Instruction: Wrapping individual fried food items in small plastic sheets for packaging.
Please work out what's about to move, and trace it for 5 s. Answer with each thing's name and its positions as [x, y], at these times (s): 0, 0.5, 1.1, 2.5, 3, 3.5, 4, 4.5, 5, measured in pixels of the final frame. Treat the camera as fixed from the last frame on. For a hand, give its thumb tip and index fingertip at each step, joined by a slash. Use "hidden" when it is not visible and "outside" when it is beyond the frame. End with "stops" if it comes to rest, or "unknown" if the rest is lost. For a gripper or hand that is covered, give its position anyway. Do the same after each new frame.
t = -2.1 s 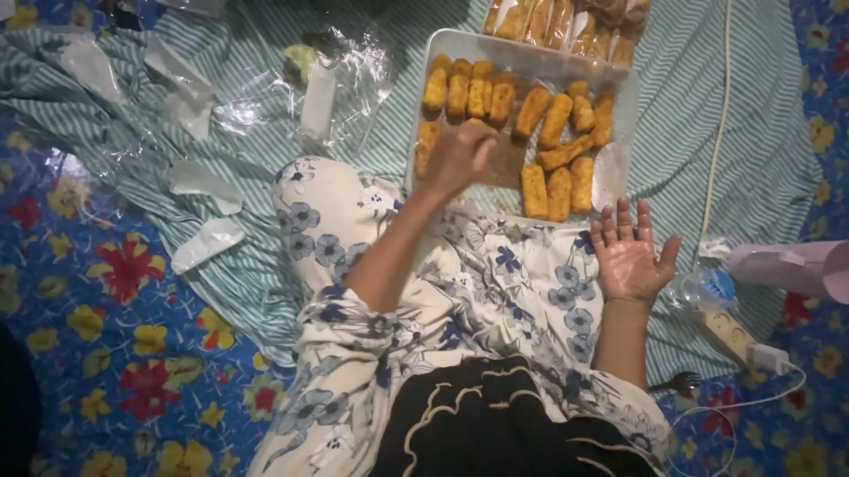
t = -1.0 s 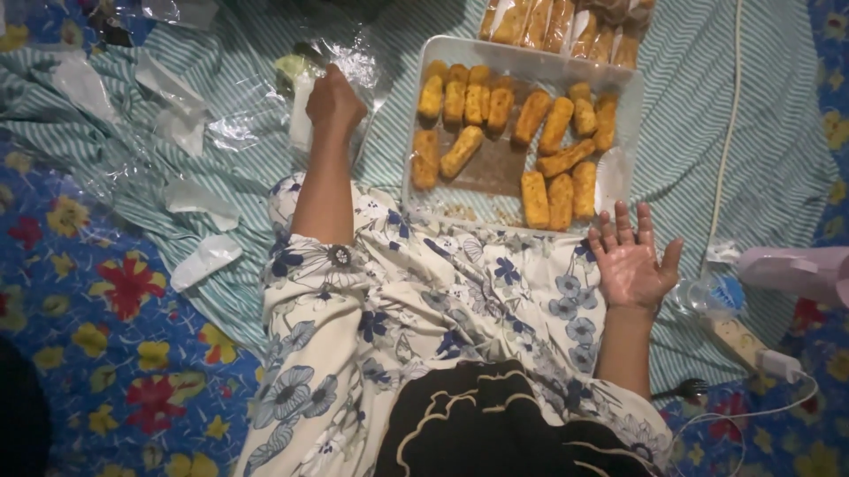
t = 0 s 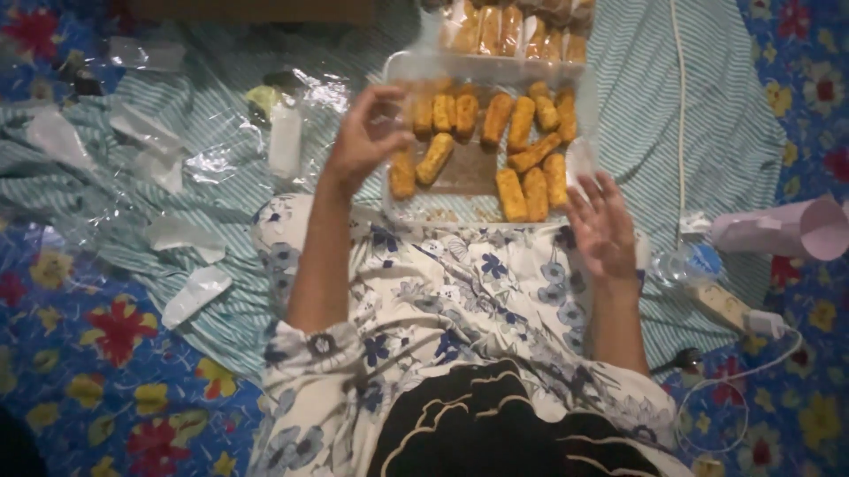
clear plastic bag: [422, 113] [521, 170] [506, 165] [497, 184] [496, 179] [508, 178] stops
left hand: [411, 139]/[404, 104] [491, 219]/[490, 170] [475, 178]/[466, 143] [467, 171]/[457, 169] [465, 160]/[458, 157] [470, 168]/[462, 155] [473, 175]/[469, 145] [476, 183]/[469, 146] [472, 187]/[465, 152]
right hand: [592, 237]/[600, 174] [550, 162]/[567, 144] [548, 171]/[553, 160] [553, 195]/[546, 198] [539, 206]/[534, 190] [543, 197]/[538, 192] [558, 196]/[547, 187] [548, 201]/[553, 202] [554, 206]/[551, 193]

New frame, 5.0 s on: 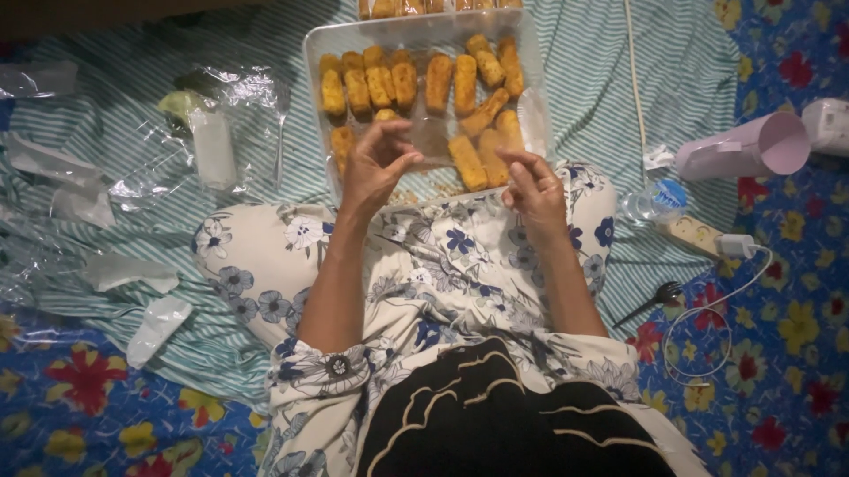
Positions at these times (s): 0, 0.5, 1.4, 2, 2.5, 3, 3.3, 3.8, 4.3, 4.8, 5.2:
clear plastic bag: [462, 146] [460, 146] [484, 139] [435, 134] [464, 142] [486, 139] [501, 138] [515, 157] [519, 168] [521, 152] [521, 138]
left hand: [425, 161]/[409, 125] [427, 155]/[416, 123] [417, 152]/[412, 136] [437, 154]/[432, 149] [440, 166]/[446, 149] [452, 166]/[449, 139] [457, 171]/[447, 162] [461, 191]/[473, 172] [474, 201]/[481, 176] [445, 160]/[442, 159] [440, 149]/[434, 118]
right hand: [513, 166]/[509, 152] [520, 160]/[508, 149] [528, 157]/[510, 137] [472, 179]/[461, 151] [511, 163]/[499, 151] [514, 131]/[479, 120] [544, 124]/[531, 100] [537, 141]/[531, 116] [542, 156]/[537, 138] [537, 146]/[525, 134] [543, 144]/[533, 133]

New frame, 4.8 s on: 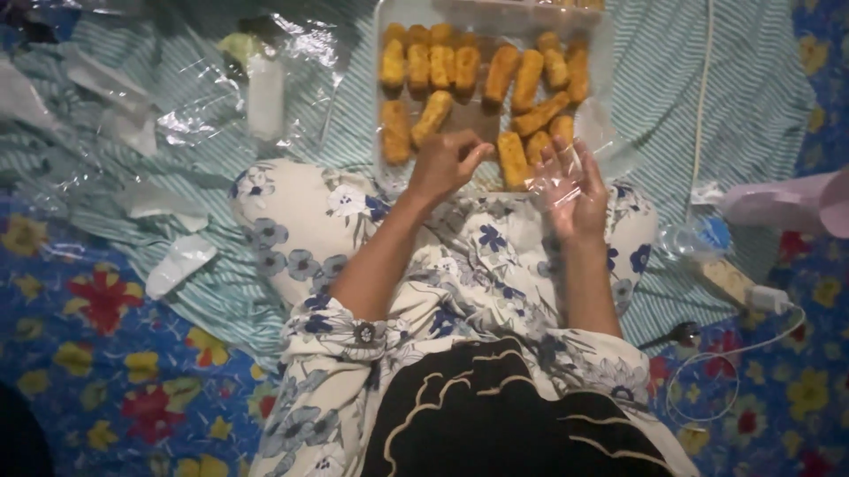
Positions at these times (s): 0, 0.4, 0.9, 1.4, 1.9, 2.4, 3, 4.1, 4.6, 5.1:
clear plastic bag: [570, 159] [572, 144] [574, 147] [571, 156] [575, 154] [573, 174] [559, 177] stops
white oval paper liner: [165, 204] [165, 204] [165, 204] [165, 204] [162, 186] [124, 179] [382, 104] [494, 204] [497, 183] [517, 196]
crinkled clear plastic sheet: hidden hidden hidden hidden hidden hidden hidden [396, 147] [391, 131] [195, 119]
left hand: [493, 152]/[489, 151] [490, 140]/[492, 107] [671, 374]/[700, 378] [336, 219]/[349, 219] [173, 196]/[167, 212] [141, 205]/[141, 202] [379, 143]/[379, 133] [436, 164]/[434, 163] [424, 150]/[409, 121] [502, 194]/[505, 184]
right hand: [589, 156]/[578, 141] [591, 155]/[583, 142] [580, 163]/[584, 149] [577, 175]/[576, 159] [584, 156]/[584, 170] [591, 172]/[582, 192] [554, 192]/[541, 184] [492, 196]/[494, 174] [506, 173]/[509, 161] [528, 159]/[524, 149]

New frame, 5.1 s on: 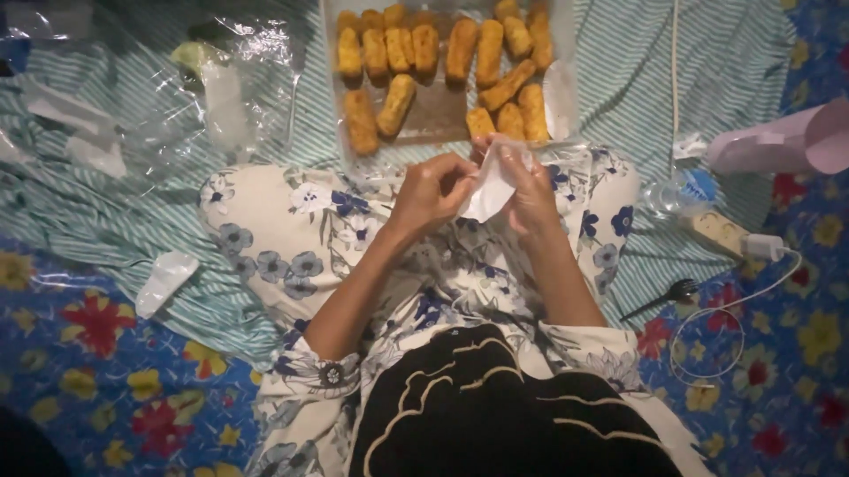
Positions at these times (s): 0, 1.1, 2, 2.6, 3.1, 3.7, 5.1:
white oval paper liner: [492, 183] [473, 162] [405, 79] [407, 80] [407, 82] [418, 99] [435, 126]
breaded fried roll: [490, 53] [490, 53] [490, 53] [488, 55] [486, 53] [435, 103] [444, 127]
left hand: [476, 183]/[477, 173] [471, 158]/[469, 150] [400, 92]/[398, 97] [404, 93]/[401, 99] [406, 94]/[401, 100] [418, 108]/[412, 102] [436, 119]/[440, 109]
right hand: [495, 145]/[491, 134] [495, 126]/[483, 124] [481, 61]/[493, 18] [477, 66]/[487, 27] [480, 64]/[482, 23] [426, 123]/[431, 58] [497, 96]/[475, 95]

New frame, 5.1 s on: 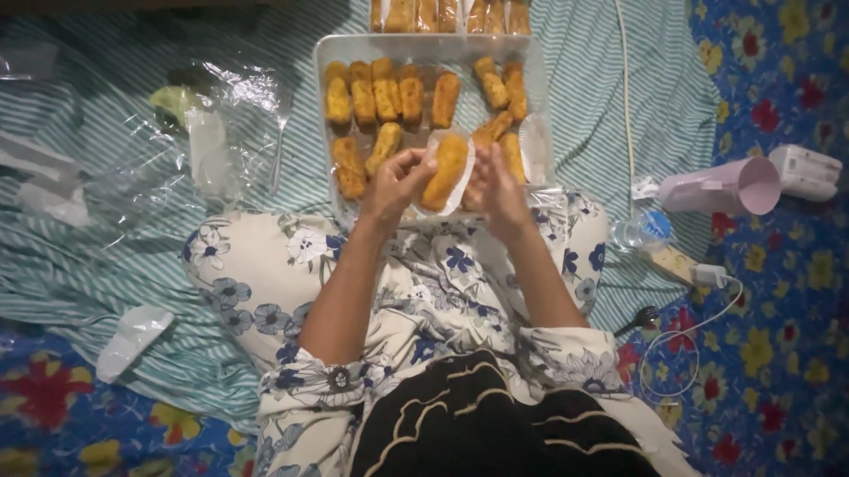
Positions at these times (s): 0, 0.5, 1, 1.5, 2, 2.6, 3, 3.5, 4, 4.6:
clear plastic bag: [541, 201] [541, 201] [541, 201] [541, 201] [541, 201] [541, 201] [541, 201] [512, 193] [504, 200] [505, 194]
white oval paper liner: [448, 175] [457, 178] [467, 164] [463, 160] [472, 156] [473, 192] [458, 175] [442, 158] [439, 170] [441, 169]
breaded fried roll: [444, 171] [457, 175] [462, 166] [453, 156] [462, 163] [464, 192] [461, 195] [427, 162] [425, 172] [425, 173]
left hand: [442, 166]/[443, 155] [450, 173]/[443, 157] [456, 197]/[452, 168] [447, 180]/[443, 155] [454, 187]/[451, 161] [456, 214]/[461, 181] [453, 216]/[458, 187] [419, 180]/[416, 158] [414, 190]/[408, 176] [417, 193]/[408, 175]
right hand: [496, 144]/[470, 140] [495, 149]/[448, 145] [506, 145]/[454, 140] [476, 160]/[463, 141] [468, 184]/[485, 151] [469, 220]/[483, 172] [471, 222]/[483, 181] [551, 182]/[560, 166] [531, 210]/[539, 175] [543, 200]/[542, 192]

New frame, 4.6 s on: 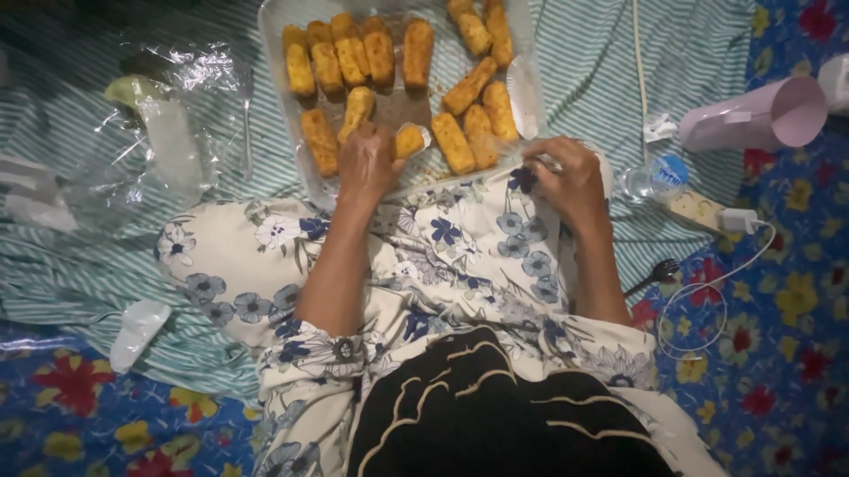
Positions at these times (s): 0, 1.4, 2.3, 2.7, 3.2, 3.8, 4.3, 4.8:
clear plastic bag: [491, 159] [468, 160] [456, 133] [460, 121] [473, 123] [483, 130] [489, 152] [490, 158]
white oval paper liner: [422, 138] hidden hidden hidden hidden hidden [395, 149] [395, 149]
breaded fried roll: [406, 143] hidden hidden [382, 156] stops
left hand: [399, 166]/[387, 148] [434, 158]/[428, 150] [429, 146]/[419, 129] [428, 144]/[440, 157] [438, 159]/[440, 154] [423, 161]/[429, 131] [432, 184]/[446, 161] [440, 179]/[457, 158]
right hand: [528, 165]/[524, 157] [432, 192]/[456, 151] [460, 160]/[462, 138] [456, 155]/[456, 136] [453, 162]/[452, 150] [439, 190]/[450, 185] [504, 147]/[487, 126] [555, 113]/[546, 104]

